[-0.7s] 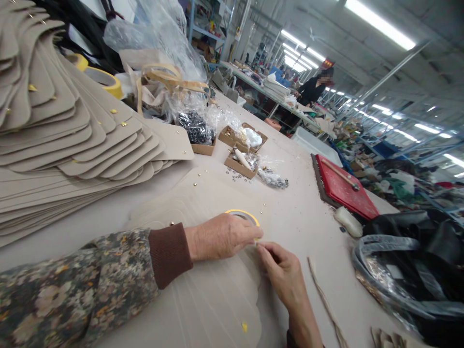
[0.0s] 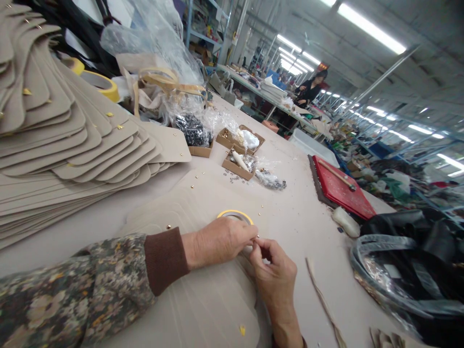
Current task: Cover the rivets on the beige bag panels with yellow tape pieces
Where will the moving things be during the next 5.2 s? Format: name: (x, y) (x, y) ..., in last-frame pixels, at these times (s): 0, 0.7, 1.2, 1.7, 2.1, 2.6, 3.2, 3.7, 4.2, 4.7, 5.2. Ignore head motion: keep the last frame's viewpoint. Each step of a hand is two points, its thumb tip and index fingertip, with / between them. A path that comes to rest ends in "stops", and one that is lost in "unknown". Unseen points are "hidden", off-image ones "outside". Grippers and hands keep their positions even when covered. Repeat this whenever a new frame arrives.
yellow tape roll: (236, 222) (232, 219) (230, 220) (235, 213) (236, 219) (236, 217) (227, 207) (217, 213) (217, 212) (217, 213) (227, 212)
left hand: (249, 242)/(246, 243) (243, 240)/(242, 243) (240, 239)/(241, 242) (239, 228)/(244, 233) (250, 235)/(261, 227) (251, 244)/(251, 237) (240, 226)/(241, 226) (222, 229)/(227, 234) (222, 230)/(226, 235) (222, 229)/(226, 234) (236, 228)/(238, 230)
right hand: (258, 245)/(254, 246) (258, 233)/(259, 241) (261, 236)/(261, 243) (252, 243)/(252, 254) (262, 236)/(258, 231) unknown

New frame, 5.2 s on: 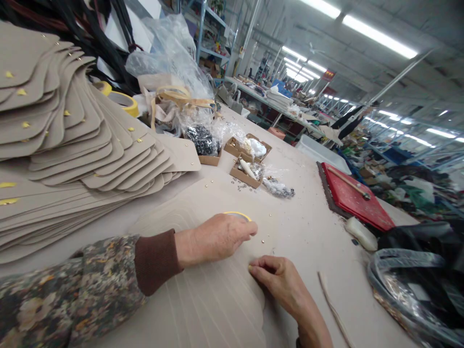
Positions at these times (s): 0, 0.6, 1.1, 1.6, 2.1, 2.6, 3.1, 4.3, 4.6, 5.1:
yellow tape roll: (236, 220) (244, 225) (242, 223) (235, 222) (231, 222) (239, 223) (249, 224) (233, 218) stops
left hand: (244, 238)/(247, 240) (260, 250)/(264, 241) (254, 242)/(252, 246) (245, 240)/(246, 244) (242, 239)/(245, 244) unknown
right hand: (253, 265)/(250, 273) (266, 249)/(258, 246) (264, 243)/(259, 247) (263, 238)/(262, 246) (266, 240)/(266, 245) (262, 239)/(258, 235) (266, 241)/(261, 238) (271, 232)/(272, 240) (267, 233)/(268, 240) (272, 234)/(275, 241)

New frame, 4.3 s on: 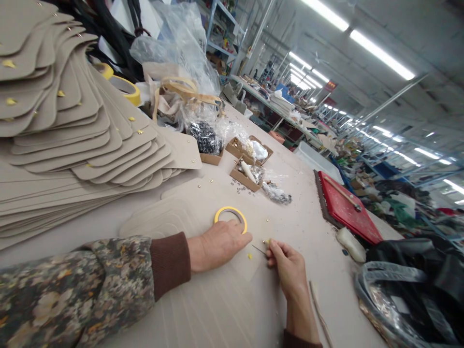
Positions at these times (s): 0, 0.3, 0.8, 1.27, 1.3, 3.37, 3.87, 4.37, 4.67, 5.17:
yellow tape roll: (231, 221) (230, 221) (229, 221) (230, 221) (230, 221) hidden hidden (234, 214) (234, 213) (238, 222)
right hand: (269, 239)/(268, 247) (263, 239)/(263, 246) (269, 241)/(270, 248) (263, 238)/(262, 245) (263, 238)/(262, 245) outside unknown

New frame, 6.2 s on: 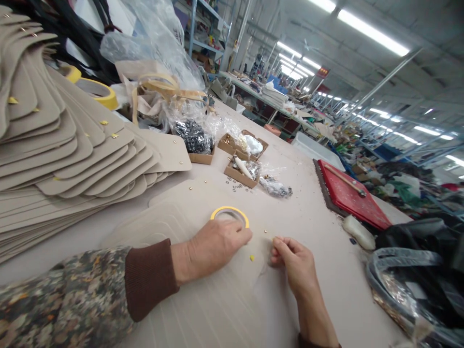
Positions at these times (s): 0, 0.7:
right hand: (271, 237)/(272, 245) (265, 228)/(266, 234)

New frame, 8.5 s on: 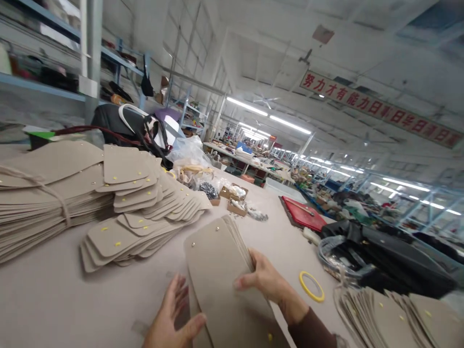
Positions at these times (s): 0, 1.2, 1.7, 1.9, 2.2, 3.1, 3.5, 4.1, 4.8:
stack of beige bag panels: (228, 285) hidden hidden hidden (258, 249) (247, 202) (225, 193) (224, 194) (222, 196)

